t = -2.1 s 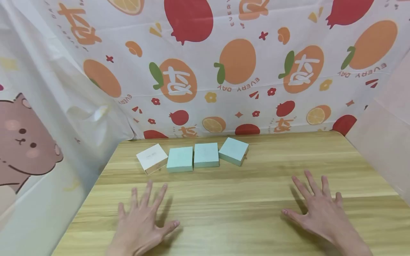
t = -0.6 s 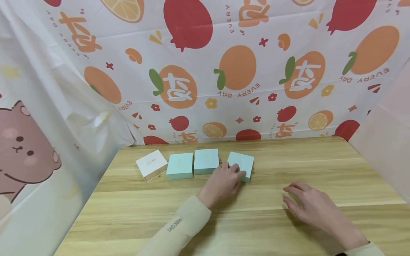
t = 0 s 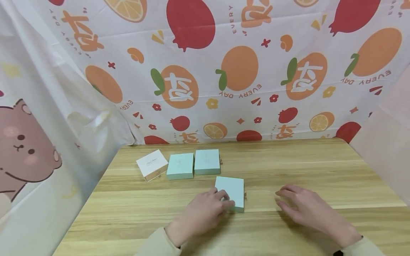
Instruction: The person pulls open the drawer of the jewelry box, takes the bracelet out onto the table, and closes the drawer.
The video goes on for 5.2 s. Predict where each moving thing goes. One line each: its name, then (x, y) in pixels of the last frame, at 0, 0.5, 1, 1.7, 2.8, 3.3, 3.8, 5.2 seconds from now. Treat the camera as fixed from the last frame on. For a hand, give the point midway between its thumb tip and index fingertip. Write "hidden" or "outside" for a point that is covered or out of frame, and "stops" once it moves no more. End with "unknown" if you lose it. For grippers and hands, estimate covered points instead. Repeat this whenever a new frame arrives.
right hand: (266, 201) (236, 196) (232, 196) (229, 196) (238, 192) (243, 192) (244, 191) (248, 191)

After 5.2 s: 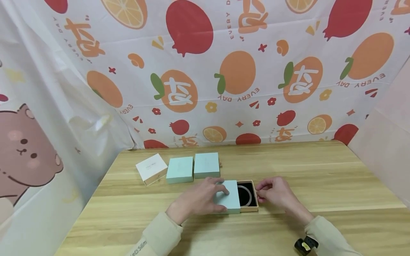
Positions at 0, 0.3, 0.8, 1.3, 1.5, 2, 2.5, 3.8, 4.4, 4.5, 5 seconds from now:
translucent gray bangle bracelet: (243, 196) (243, 196) (243, 196) (243, 196) (243, 196) (243, 196) (251, 192) (256, 191) (272, 174) (276, 172) (290, 167)
right hand: (247, 193) (247, 194) (252, 192) (256, 192) (256, 192) (259, 193) (249, 190) (254, 187) (272, 171) (276, 168) (290, 164)

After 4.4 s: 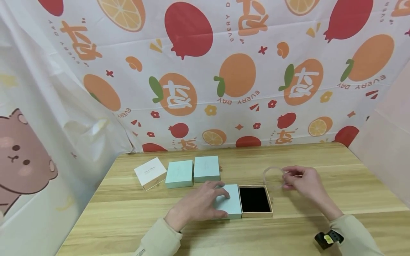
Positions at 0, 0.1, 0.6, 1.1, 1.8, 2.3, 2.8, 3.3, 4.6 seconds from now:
translucent gray bangle bracelet: (274, 179) (279, 177) (292, 171) (296, 169) (300, 170) stops
right hand: (273, 174) (277, 171) (291, 167) (295, 166) (298, 171) (300, 172) unknown

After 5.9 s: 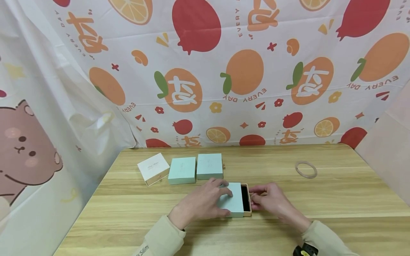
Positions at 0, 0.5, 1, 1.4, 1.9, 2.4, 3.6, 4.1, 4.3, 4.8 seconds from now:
mint green jewelry box: (231, 200) (229, 200) (229, 200) (229, 200) (230, 199) (250, 188) (270, 173) (275, 171) stops
left hand: (221, 207) (221, 207) (221, 207) (221, 207) (222, 206) (242, 194) (263, 178) (269, 175) stops
right hand: (239, 197) (234, 197) (232, 197) (231, 196) (241, 195) (281, 188) (306, 189) (308, 188) stops

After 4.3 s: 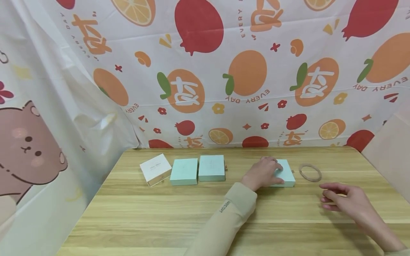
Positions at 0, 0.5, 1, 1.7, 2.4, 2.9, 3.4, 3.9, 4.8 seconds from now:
mint green jewelry box: (211, 168) (211, 168) (211, 168) (211, 168) (212, 168) (213, 170) (213, 183) (213, 187) (214, 189)
left hand: (274, 177) (275, 177) (276, 176) (256, 175) (211, 180) (210, 182) (209, 195) (206, 193) (205, 196)
right hand: (313, 191) (313, 191) (314, 192) (314, 192) (312, 193) (311, 193) (311, 193) (306, 193) (298, 196)

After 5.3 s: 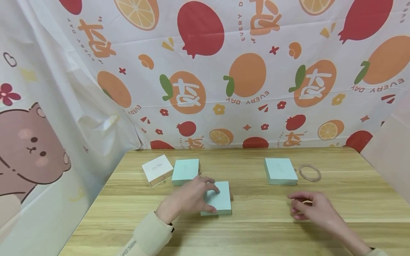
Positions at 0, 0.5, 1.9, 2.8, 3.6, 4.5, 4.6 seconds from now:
mint green jewelry box: (216, 198) (216, 203) (216, 208) stops
left hand: (206, 204) (207, 209) (207, 216) stops
right hand: (280, 201) (254, 206) (222, 210) (221, 207) (225, 208) (232, 209) (233, 209)

